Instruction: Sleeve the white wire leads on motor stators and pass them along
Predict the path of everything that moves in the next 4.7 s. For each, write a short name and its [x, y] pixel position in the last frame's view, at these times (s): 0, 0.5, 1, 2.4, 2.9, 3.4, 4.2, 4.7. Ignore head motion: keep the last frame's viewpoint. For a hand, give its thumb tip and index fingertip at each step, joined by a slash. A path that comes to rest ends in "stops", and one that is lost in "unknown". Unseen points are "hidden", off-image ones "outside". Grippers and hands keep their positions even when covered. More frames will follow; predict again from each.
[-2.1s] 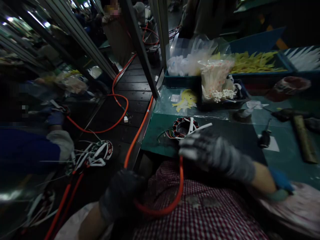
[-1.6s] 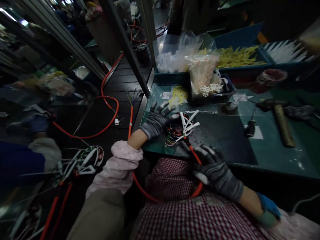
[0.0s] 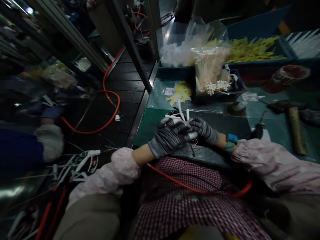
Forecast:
motor stator with white leads and orange cable: [179, 128] [175, 124] [172, 123] [174, 128] [174, 129] [172, 128] [174, 136] [175, 138]
left hand: [185, 140]/[192, 132] [202, 136]/[208, 129] [196, 138]/[200, 129] [157, 119]/[159, 116] [173, 145]/[178, 137] unknown
right hand: [184, 134]/[179, 134] [205, 151]/[196, 149] [209, 123]/[212, 125] [216, 113]/[206, 113] [208, 123]/[200, 119] [172, 136]/[165, 130] [174, 148]/[167, 146] [172, 149]/[167, 148]

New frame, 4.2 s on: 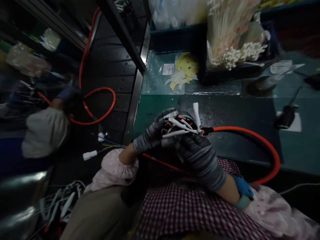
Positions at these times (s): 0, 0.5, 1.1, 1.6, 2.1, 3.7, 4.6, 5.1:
motor stator with white leads and orange cable: [179, 129] [179, 131] [176, 134] [185, 139] [185, 140] [204, 134] [181, 117] [182, 117]
right hand: [178, 143]/[170, 141] [177, 145]/[170, 143] [181, 149]/[173, 149] [187, 143]/[193, 116] [189, 144]/[194, 115] [204, 144]/[196, 133] [257, 80]/[268, 73] unknown

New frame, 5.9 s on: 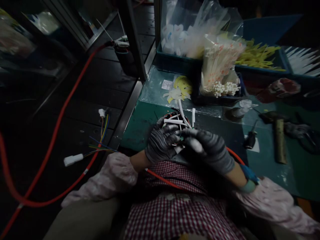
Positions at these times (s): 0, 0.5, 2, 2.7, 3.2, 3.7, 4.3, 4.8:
white cable tie: [179, 145] [183, 142] [186, 136] [184, 139] [183, 142] hidden hidden hidden
left hand: [181, 145]/[181, 139] [182, 144]/[180, 139] [180, 144]/[178, 140] [182, 144]/[180, 138] [181, 143]/[180, 139] [169, 140]/[175, 137] [161, 140]/[167, 137] [174, 139]/[169, 134]
right hand: [182, 139]/[180, 134] [183, 133]/[178, 131] [186, 136]/[185, 132] [185, 141]/[181, 139] [183, 151]/[177, 154] [185, 122]/[189, 107] [204, 129]/[200, 115] [203, 112]/[201, 109]

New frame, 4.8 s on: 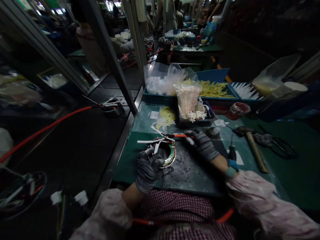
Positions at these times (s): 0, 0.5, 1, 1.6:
white cable tie: hidden hidden [172, 169] [163, 171]
right hand: [188, 136]/[186, 134] [182, 119]/[183, 118] [196, 159]/[196, 155] [169, 172]/[168, 167]

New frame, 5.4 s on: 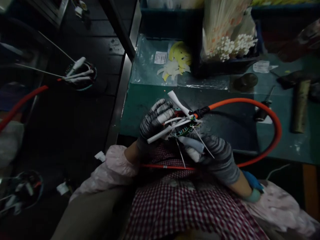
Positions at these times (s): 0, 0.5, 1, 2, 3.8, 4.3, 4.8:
motor stator with white leads and orange cable: [180, 125] [186, 125] [201, 114] [190, 111] [175, 121] [190, 117] [191, 113]
white cable tie: [203, 143] [204, 133] [207, 131] [211, 127] [200, 136] [216, 130] hidden
white cable tie: [181, 153] [186, 152] [202, 146] [184, 144] hidden [197, 147] [196, 146]
small translucent glue bottle: [193, 144] [207, 137] [224, 128] [256, 72] stops
left hand: [172, 130]/[177, 112] [181, 130]/[189, 111] [209, 105]/[215, 93] [189, 118]/[194, 90] [172, 128]/[173, 108] [177, 121]/[190, 94] [183, 119]/[185, 93]

